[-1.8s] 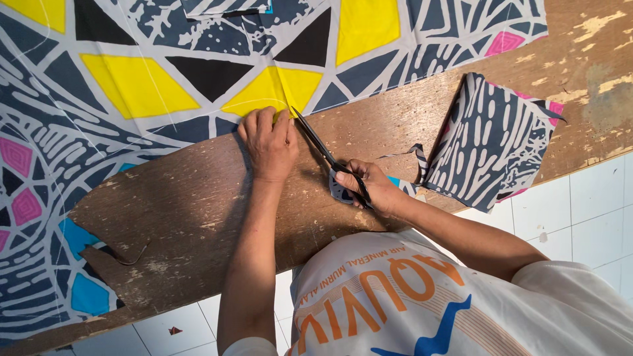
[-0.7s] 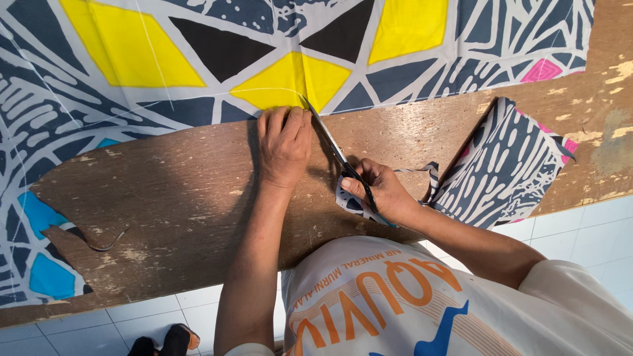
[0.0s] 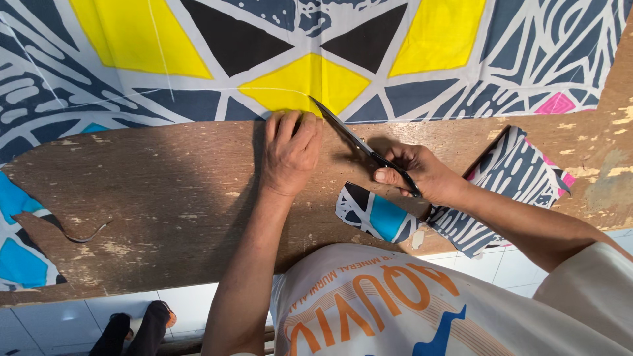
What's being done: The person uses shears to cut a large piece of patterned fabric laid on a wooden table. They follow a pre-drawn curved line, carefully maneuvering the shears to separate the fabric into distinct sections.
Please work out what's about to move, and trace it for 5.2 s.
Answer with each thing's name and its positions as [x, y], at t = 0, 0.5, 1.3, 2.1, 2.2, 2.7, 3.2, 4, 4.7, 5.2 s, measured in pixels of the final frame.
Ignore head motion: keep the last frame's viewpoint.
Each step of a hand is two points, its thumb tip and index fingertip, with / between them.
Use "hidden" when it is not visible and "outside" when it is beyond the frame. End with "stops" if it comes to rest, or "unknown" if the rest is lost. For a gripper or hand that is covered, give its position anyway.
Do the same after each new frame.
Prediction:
black-handled shears: [374, 155] [382, 123] [366, 91] [342, 81] [332, 78] [318, 76] [310, 70] [288, 62] [253, 60] [233, 57]
left hand: [318, 131]/[319, 120] [323, 125]/[323, 113] [335, 125]/[334, 116] [340, 122]/[341, 113] [341, 121]/[341, 112] [346, 122]/[344, 115] [289, 102]/[271, 88] [275, 97]/[257, 83] [277, 96]/[255, 79] [280, 92]/[261, 80]
right hand: [378, 176]/[384, 176] [392, 149]/[401, 144] [387, 119]/[398, 104] [357, 105]/[373, 93] [346, 105]/[357, 89] [334, 102]/[351, 84] [327, 98]/[352, 82] [305, 91]/[329, 68] [272, 84]/[300, 66] [252, 79]/[280, 61]

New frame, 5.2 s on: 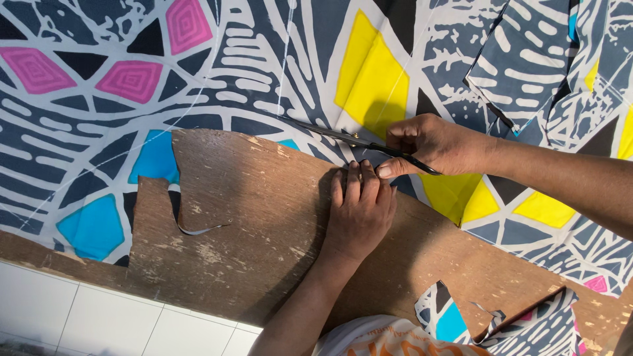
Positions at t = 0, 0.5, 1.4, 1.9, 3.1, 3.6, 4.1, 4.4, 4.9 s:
black-handled shears: [366, 144] [366, 135] [318, 100] [382, 195] [280, 119] [282, 124] [288, 115] [293, 97] [297, 70]
narrow fabric strip with yellow end: hidden hidden hidden [340, 228] [359, 200] stops
left hand: [394, 191]/[379, 172] [399, 188]/[384, 166] [394, 185]/[392, 163] [358, 275]/[352, 274] [270, 49]/[275, 27] [275, 48]/[280, 36] [279, 53]/[285, 41] [282, 51]/[287, 36] [283, 48]/[288, 34]
right hand: [384, 176]/[403, 166] [384, 166]/[404, 155] [346, 133]/[357, 111] [395, 232]/[401, 216] [268, 133]/[274, 153] [272, 143]/[278, 159] [279, 133]/[282, 154] [284, 115]/[286, 139] [289, 85]/[291, 113]

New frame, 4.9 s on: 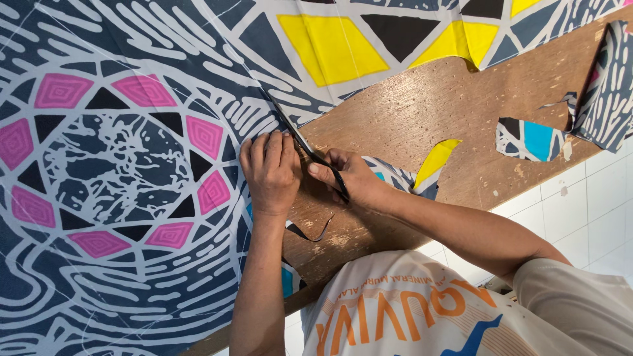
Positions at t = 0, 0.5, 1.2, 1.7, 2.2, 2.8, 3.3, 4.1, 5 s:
black-handled shears: [309, 150] [299, 129] [281, 96] [261, 74] [244, 56] outside outside outside [418, 98]
large patterned fabric: [216, 111] [216, 111] [216, 111] [216, 111] [216, 111] [216, 111] [216, 111] [216, 111] outside
left hand: [291, 145]/[287, 136] [292, 146]/[288, 135] [292, 144]/[289, 136] [291, 139]/[287, 140] [289, 139]/[285, 128] [284, 127]/[281, 116] [277, 132]/[275, 120] [283, 140]/[280, 128] [157, 75]/[158, 82]
right hand: [313, 168]/[325, 173] [304, 148]/[317, 155] [280, 113]/[295, 126] [260, 88]/[275, 102] [240, 68]/[255, 87] outside/[226, 35] outside outside [411, 111]/[409, 128]

